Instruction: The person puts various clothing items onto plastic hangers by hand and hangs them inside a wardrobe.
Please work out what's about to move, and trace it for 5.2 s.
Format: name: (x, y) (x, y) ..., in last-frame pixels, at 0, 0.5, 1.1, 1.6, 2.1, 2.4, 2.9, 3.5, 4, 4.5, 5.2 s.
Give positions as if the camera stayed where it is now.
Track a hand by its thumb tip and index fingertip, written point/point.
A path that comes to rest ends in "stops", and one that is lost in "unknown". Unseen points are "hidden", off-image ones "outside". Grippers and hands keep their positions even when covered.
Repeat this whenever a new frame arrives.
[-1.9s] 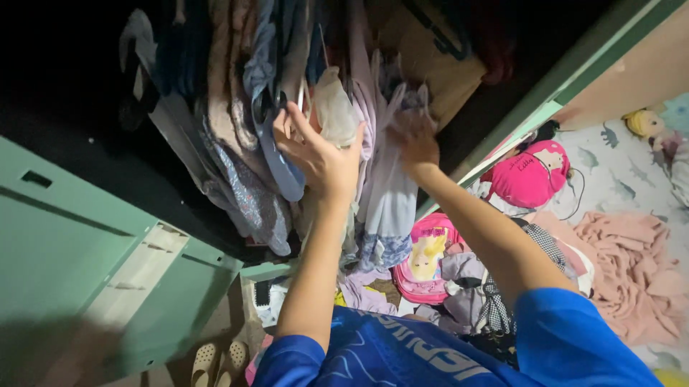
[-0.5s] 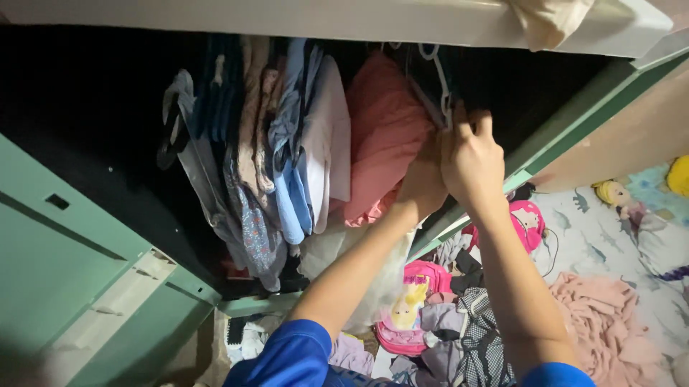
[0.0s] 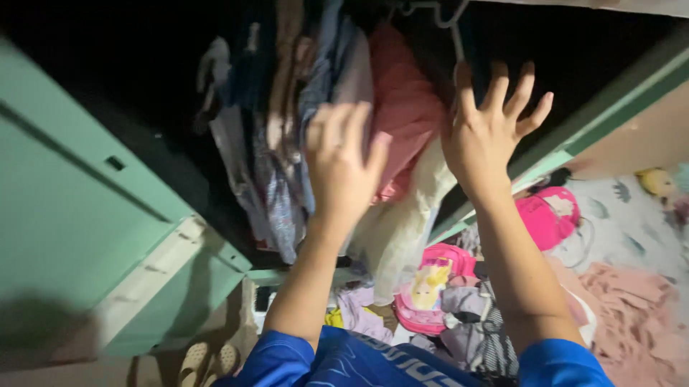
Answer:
bunch of hanging blue, beige and grey clothes: (274, 140) (274, 140) (307, 110) (362, 128) (340, 115) (327, 176) stops
cream sheer dress on a hanger: (407, 220) (386, 231) (386, 231) (383, 235) (379, 218) (423, 225) stops
coral pink garment: (401, 113) (401, 113) (408, 93) hidden hidden hidden (415, 185) stops
black garment with tan floral print: (441, 373) (441, 373) (441, 373) (441, 373) (441, 373) (441, 373) (441, 373) (441, 373) (441, 373) outside (446, 305)
blue plastic hanger: hidden hidden hidden hidden hidden hidden hidden (527, 385) (527, 385) (527, 385) outside
left hand: (385, 140)/(364, 109) (224, 89)/(168, 58) (295, 72)/(260, 55) (359, 87)/(329, 65) (305, 69)/(261, 35) (410, 161)/(380, 108) (525, 362)/(550, 337) (515, 374)/(543, 345) (489, 371)/(502, 346) (480, 374)/(487, 363) (475, 314)/(478, 310)
right hand: (453, 112)/(464, 76) (274, 125)/(270, 71) (365, 104)/(353, 53) (415, 97)/(410, 47) (409, 89)/(428, 45) (411, 164)/(419, 132) (553, 359)/(561, 355) outside outside outside outside

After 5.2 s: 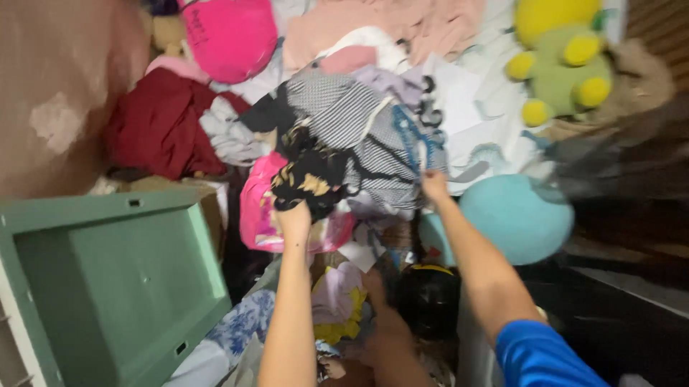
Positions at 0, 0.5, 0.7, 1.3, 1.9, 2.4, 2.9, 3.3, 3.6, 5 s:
black garment with tan floral print: (312, 174) (314, 169) (292, 169) (224, 136) (231, 189) (215, 150) (257, 198) (172, 209) (84, 221) (207, 221)
blue plastic hanger: (418, 142) (423, 146) (425, 141) (368, 143) outside outside hidden (143, 128) (6, 94) hidden
left hand: (301, 191)/(297, 182) (281, 176)/(278, 169) (266, 173)/(264, 163) (34, 196)/(68, 153) outside outside outside unknown
right hand: (419, 171)/(422, 166) (410, 176)/(422, 168) (424, 179)/(427, 171) (346, 235)/(343, 182) (343, 185)/(345, 178) unknown

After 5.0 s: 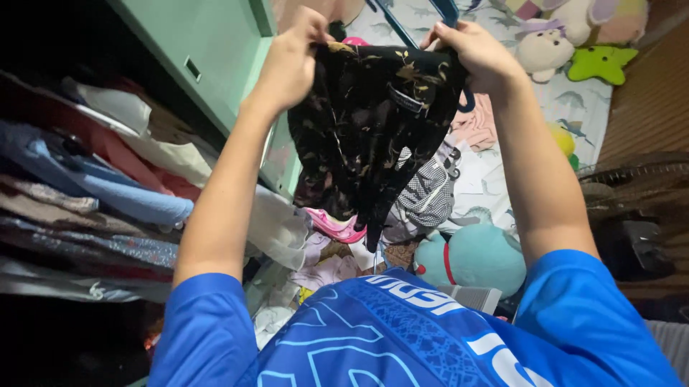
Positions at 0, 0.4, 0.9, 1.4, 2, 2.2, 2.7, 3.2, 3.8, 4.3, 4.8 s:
black garment with tan floral print: (371, 124) (320, 141) (313, 146) (330, 168) (316, 133) (311, 124) (310, 142) (324, 138) (300, 139) (305, 147) (311, 142)
blue plastic hanger: (431, 22) (422, 72) (358, 122) (376, 90) (375, 47) (384, 48) (307, 86) (300, 75) (269, 77) (288, 83) (297, 64)
left hand: (313, 53)/(324, 46) (296, 77)/(311, 69) (298, 102)/(315, 89) (336, 117)/(318, 84) (301, 48)/(297, 24) (300, 52)/(301, 27) (252, 95)/(249, 76) (252, 99)/(239, 79) (222, 104)/(212, 87) (244, 111)/(231, 94) (265, 99)/(254, 89)
right hand: (434, 30)/(428, 44) (436, 83)/(435, 79) (374, 129)/(378, 130) (376, 96)/(380, 105) (442, 83)/(451, 68) (367, 134)/(368, 89) (384, 70)/(382, 63) (385, 64)/(380, 9) (384, 39)/(378, 32) (366, 29)/(376, 17) (335, 87)/(350, 71)

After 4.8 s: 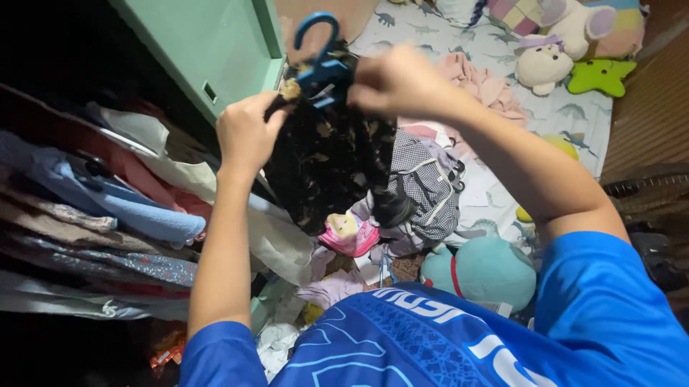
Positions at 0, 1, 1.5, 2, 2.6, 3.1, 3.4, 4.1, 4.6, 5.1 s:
black garment with tan floral print: (328, 151) (391, 138) (383, 140) (354, 139) (366, 146) (367, 163) (362, 160) (356, 160) (353, 161) (336, 152)
blue plastic hanger: (323, 77) (412, 74) (384, 65) (356, 56) (366, 87) (381, 96) (370, 93) (368, 109) (374, 107) (339, 86)
left hand: (290, 107)/(281, 97) (328, 90)/(332, 72) (353, 65)/(355, 48) (312, 77)/(310, 56) (323, 108)/(316, 90) (308, 85)/(309, 92) (322, 114)/(309, 121) (318, 120)/(315, 95) (341, 120)/(335, 109) (305, 114)/(297, 107)
right hand: (357, 102)/(372, 88) (448, 14)/(454, 38) unknown

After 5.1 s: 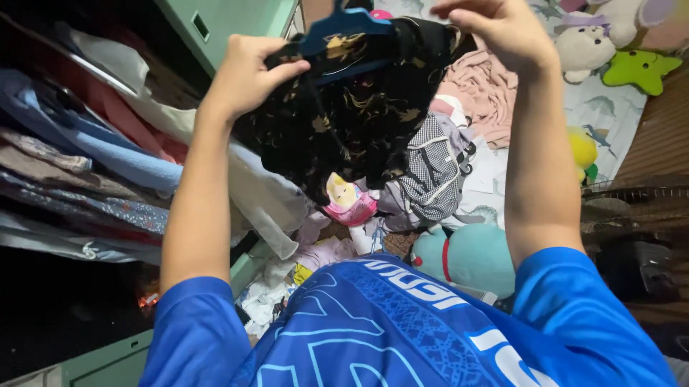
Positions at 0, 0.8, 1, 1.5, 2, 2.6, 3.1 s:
black garment with tan floral print: (339, 113) (352, 111) (350, 114) (339, 109) (331, 108) (338, 110) (333, 98)
blue plastic hanger: (344, 34) (330, 46) (338, 32) (348, 10) (343, 18) (338, 29) (339, 16)
left hand: (305, 67)/(295, 58) (295, 73)/(286, 67) (299, 62)/(286, 57) (311, 47)/(294, 38) (310, 55)/(298, 43) (305, 57)/(289, 48) (301, 44)/(290, 20)
right hand: (457, 18)/(443, 14) (423, 12)/(415, 9) (419, 29)/(418, 12) (401, 30)/(417, 10) (439, 16)/(417, 3) (407, 70)/(405, 59) (419, 39)/(423, 16)

